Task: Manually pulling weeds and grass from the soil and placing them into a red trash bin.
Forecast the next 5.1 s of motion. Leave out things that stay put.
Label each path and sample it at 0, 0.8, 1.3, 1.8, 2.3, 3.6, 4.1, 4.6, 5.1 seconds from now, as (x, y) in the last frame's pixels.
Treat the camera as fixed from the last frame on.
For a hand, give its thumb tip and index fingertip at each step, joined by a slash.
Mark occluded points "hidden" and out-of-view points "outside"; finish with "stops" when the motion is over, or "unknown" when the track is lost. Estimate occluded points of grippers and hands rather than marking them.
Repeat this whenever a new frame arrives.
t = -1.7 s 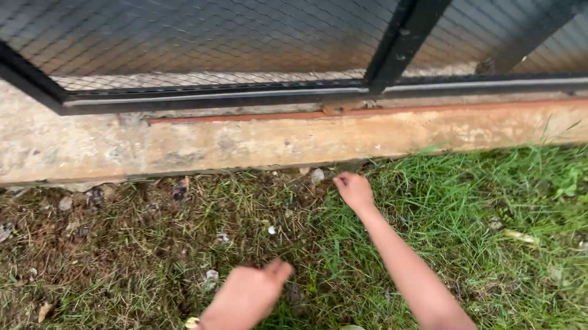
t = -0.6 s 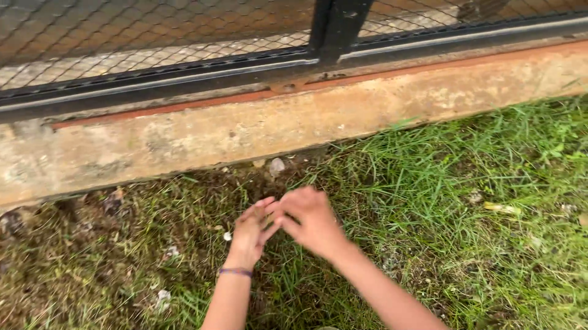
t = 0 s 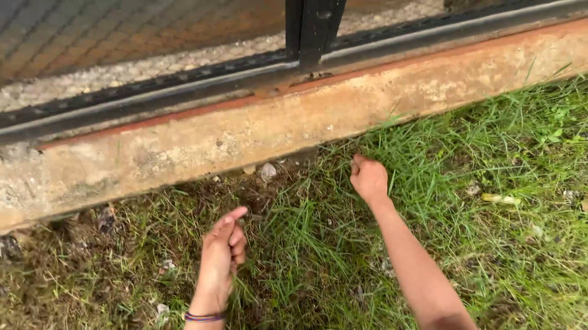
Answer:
bunch of grass and weeds: (233, 261) (238, 266) (256, 268) (235, 285) (248, 231) (216, 286) (274, 242) (238, 256) (227, 271)
left hand: (230, 218)/(246, 211) (237, 230)/(253, 221) (258, 236)/(272, 229) (233, 258)/(241, 256) (244, 215)/(258, 215) (216, 255)/(235, 249) (284, 211)/(297, 215) (240, 229)/(248, 236) (228, 249)/(235, 252)
right hand: (361, 171)/(353, 171) (334, 161)/(332, 167) (310, 205)/(303, 214) (299, 187)/(311, 178) (307, 195)/(305, 193) (357, 179)/(348, 194) (289, 252)/(270, 231) (372, 163)/(370, 150) (348, 160)/(352, 159)

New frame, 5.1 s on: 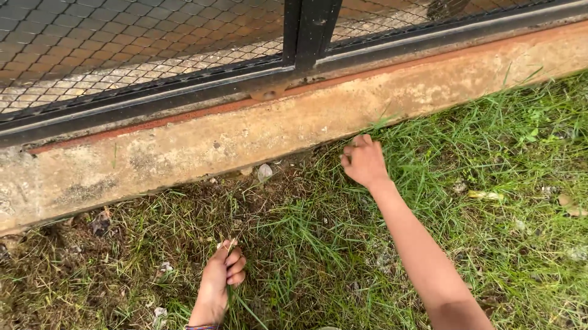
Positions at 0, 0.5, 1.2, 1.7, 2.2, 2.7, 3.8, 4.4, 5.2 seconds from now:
bunch of grass and weeds: (227, 266) (239, 272) (230, 245) (208, 260) (147, 302) outside outside (92, 329) outside
left hand: (227, 244)/(235, 246) (239, 246)/(244, 262) (232, 221)/(245, 226) (211, 244)/(224, 253) (166, 270)/(180, 282) outside outside (110, 321)/outside outside
right hand: (342, 158)/(345, 158) (359, 142)/(357, 151) (250, 249)/(248, 231) (304, 223)/(302, 209) (305, 234)/(313, 226) (184, 195)/(201, 185) (171, 221)/(174, 234) (171, 225)/(173, 228) (187, 161)/(215, 160)

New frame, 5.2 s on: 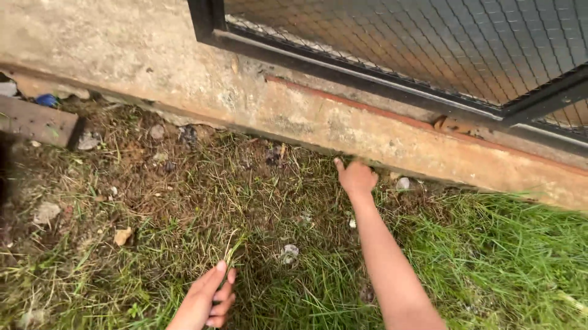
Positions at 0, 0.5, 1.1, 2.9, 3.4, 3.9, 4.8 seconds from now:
bunch of grass and weeds: (224, 270) (226, 281) (224, 278) outside outside hidden hidden
left hand: (224, 267)/(235, 286) (225, 273)/(236, 292) (223, 268)/(234, 285) outside outside outside (386, 313)/(389, 310)
right hand: (338, 160)/(354, 170) (360, 182)/(364, 186) (350, 196)/(346, 209) outside unknown

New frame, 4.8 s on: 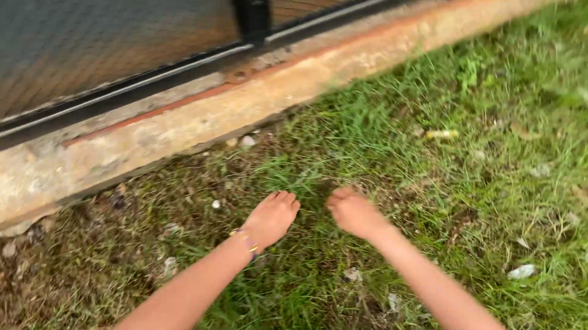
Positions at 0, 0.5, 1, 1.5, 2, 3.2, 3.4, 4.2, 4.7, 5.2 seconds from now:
bunch of green grass blades: hidden hidden hidden (296, 186) (339, 189) (254, 244) (254, 251) (243, 262) (239, 271) (262, 237)
left hand: (286, 210)/(290, 206) (293, 184)/(287, 196) (287, 202)/(283, 205) (292, 194)/(289, 197) (267, 173)/(267, 181) (244, 234)/(260, 238) (241, 241)/(256, 245) (233, 242)/(241, 235) (228, 246)/(241, 236) (248, 213)/(267, 212)
right hand: (334, 211)/(331, 208) (321, 185)/(317, 189) (283, 175)/(286, 176) (295, 169)/(294, 175) (345, 178)/(338, 185) (257, 145)/(252, 159) (284, 146)/(275, 159) (257, 195)/(252, 190) (278, 199)/(284, 203) (294, 207)/(292, 194)

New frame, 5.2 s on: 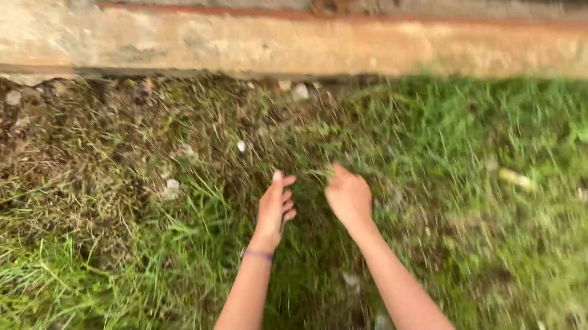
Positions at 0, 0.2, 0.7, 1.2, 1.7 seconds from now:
bunch of green grass blades: (282, 204) (294, 199) (279, 208) (281, 217) (268, 214)
left hand: (281, 175)/(296, 182) (293, 179)/(303, 182) (270, 184)/(288, 195) (263, 190)/(287, 199) (260, 186)/(266, 187)
right hand: (327, 190)/(329, 177) (297, 205)/(298, 193) (306, 163)/(306, 166) (319, 161)/(315, 162) (299, 177)/(297, 151)

